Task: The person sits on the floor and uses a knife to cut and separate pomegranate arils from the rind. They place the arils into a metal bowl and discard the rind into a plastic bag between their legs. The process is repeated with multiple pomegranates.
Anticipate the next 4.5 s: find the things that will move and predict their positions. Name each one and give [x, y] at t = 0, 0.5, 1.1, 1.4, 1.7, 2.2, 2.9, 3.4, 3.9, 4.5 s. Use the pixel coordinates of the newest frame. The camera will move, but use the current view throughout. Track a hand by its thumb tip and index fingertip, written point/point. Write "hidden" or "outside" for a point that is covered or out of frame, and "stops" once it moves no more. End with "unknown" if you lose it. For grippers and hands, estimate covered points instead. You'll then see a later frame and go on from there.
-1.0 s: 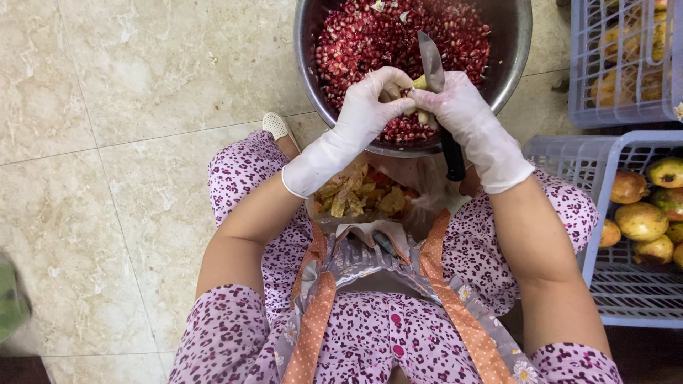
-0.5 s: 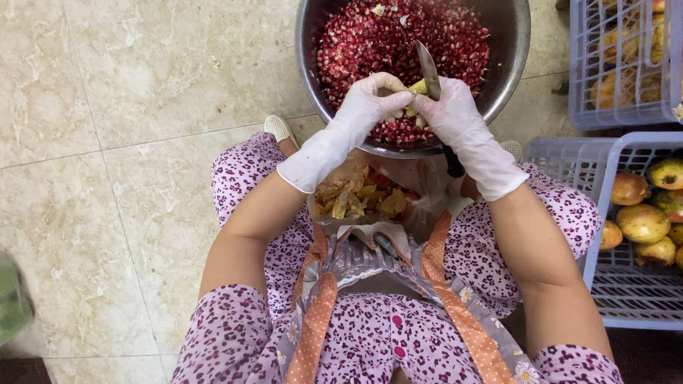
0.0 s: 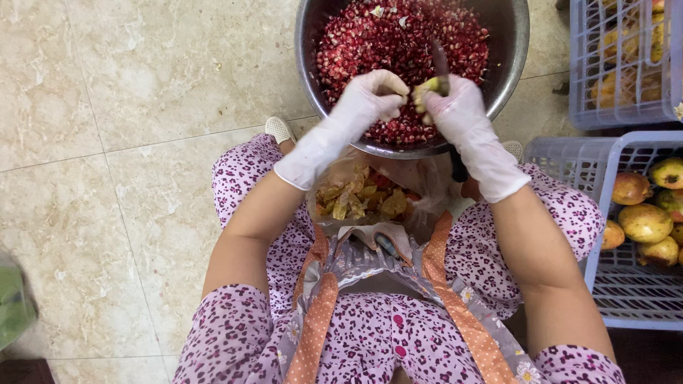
black-handled knife: [448, 111] [427, 150] [406, 191] [444, 155] [529, 95] [598, 113] [647, 126] [656, 139] stops
small piece of pomegranate rind: [420, 100] [370, 200] hidden hidden hidden hidden hidden hidden hidden hidden
pale bits of pomegranate pith: hidden hidden hidden [375, 15] [382, 76] [373, 86] [373, 160] [395, 120] [422, 71] [367, 150]
left hand: [400, 101]/[403, 93] [370, 19]/[367, 3] [389, 36]/[389, 28] [375, 15]/[379, 9] [379, 82]/[386, 72] [376, 89]/[386, 81] [376, 171]/[380, 170] [387, 14]/[386, 1] [414, 67]/[424, 70] [366, 152]/[369, 142]
right hand: [421, 93]/[418, 93] [377, 205]/[353, 183] [370, 203]/[367, 187] [407, 156]/[401, 148] [498, 63]/[493, 52] [561, 58]/[587, 33] [665, 95]/outside [643, 107]/outside [460, 97]/[465, 70] [471, 81]/[473, 67]

